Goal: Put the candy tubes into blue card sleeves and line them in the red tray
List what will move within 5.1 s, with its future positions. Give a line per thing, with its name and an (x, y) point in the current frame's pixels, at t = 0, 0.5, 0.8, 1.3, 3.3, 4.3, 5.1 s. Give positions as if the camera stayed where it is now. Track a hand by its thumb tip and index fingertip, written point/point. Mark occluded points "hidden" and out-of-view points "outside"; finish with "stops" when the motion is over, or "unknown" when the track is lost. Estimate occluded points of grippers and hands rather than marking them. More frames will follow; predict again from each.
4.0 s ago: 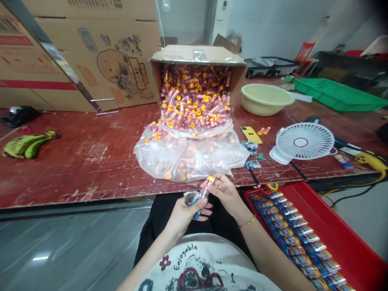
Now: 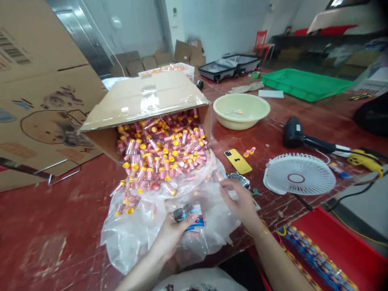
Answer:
stack of blue card sleeves: (189, 216) (174, 220) (183, 220) (185, 214) (199, 209) (180, 204) (186, 207)
pink candy tube with yellow cap: hidden (191, 180) (205, 198) (192, 214) hidden hidden hidden
pink candy tube with yellow cap: hidden hidden hidden hidden hidden (195, 181) (201, 186)
left hand: (198, 213)/(199, 212) (179, 219)/(186, 216) (192, 225)/(194, 217) (195, 212)/(200, 210) (210, 214)/(203, 208) (188, 211)/(188, 206) (196, 209)/(197, 202)
right hand: (222, 189)/(220, 186) (184, 182)/(188, 178) (204, 205)/(209, 197) (195, 221)/(199, 205) outside (196, 183)/(199, 172) (202, 185)/(208, 182)

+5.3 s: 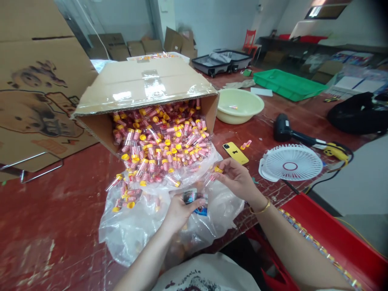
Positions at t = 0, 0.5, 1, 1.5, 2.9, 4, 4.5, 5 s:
stack of blue card sleeves: (195, 200) (194, 201) (190, 192) (193, 186) (197, 196) hidden hidden (237, 251)
pink candy tube with yellow cap: (213, 175) (210, 183) (202, 194) (206, 192) (214, 196) outside (377, 288) hidden
left hand: (207, 201)/(204, 195) (210, 205)/(203, 204) (204, 189)/(204, 192) (208, 185)/(208, 187) (214, 197)/(210, 193) unknown
right hand: (216, 176)/(221, 172) (211, 188)/(215, 184) (203, 207)/(206, 189) (210, 196)/(211, 185) (207, 210)/(216, 187) outside outside/(380, 281) outside

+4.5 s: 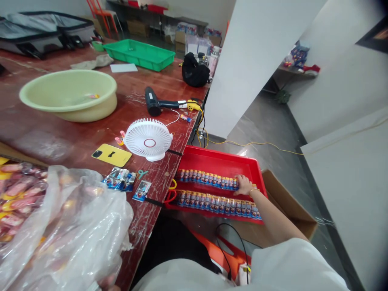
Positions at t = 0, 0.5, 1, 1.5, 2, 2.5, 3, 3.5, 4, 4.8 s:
pink candy tube with yellow cap: hidden hidden hidden outside hidden hidden hidden hidden outside (143, 217)
right hand: (235, 194)/(235, 178) (217, 180)/(218, 175) outside outside unknown

